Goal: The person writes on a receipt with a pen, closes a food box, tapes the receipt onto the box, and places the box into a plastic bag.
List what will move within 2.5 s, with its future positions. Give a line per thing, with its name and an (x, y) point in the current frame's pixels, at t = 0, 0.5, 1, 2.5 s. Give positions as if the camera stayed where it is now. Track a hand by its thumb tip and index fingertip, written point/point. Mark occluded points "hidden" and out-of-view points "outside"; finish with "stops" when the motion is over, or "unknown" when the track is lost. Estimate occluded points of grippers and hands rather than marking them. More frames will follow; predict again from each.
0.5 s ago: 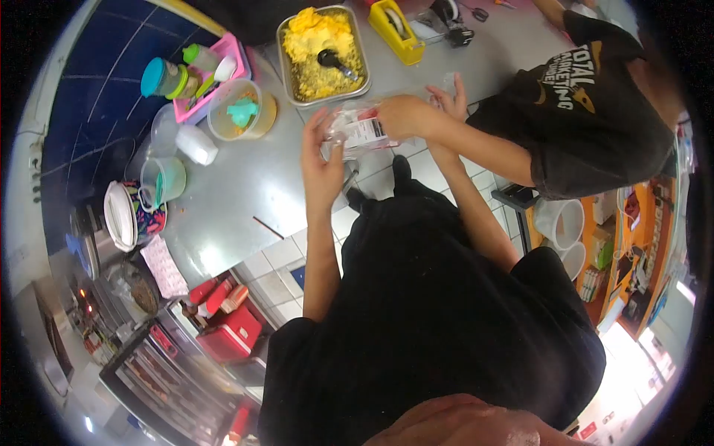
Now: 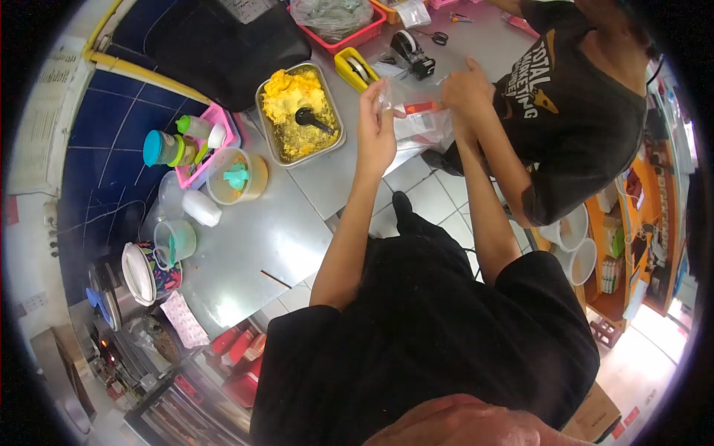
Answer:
red and white food box with receipt: (417, 123) (433, 125) hidden hidden
clear plastic bag: (422, 117) (446, 111) hidden hidden
left hand: (390, 111)/(382, 84) (388, 141)/(364, 112) (378, 332)/(382, 323) outside
right hand: (460, 84)/(474, 75) (438, 237)/(443, 246) (380, 396)/(378, 390) outside

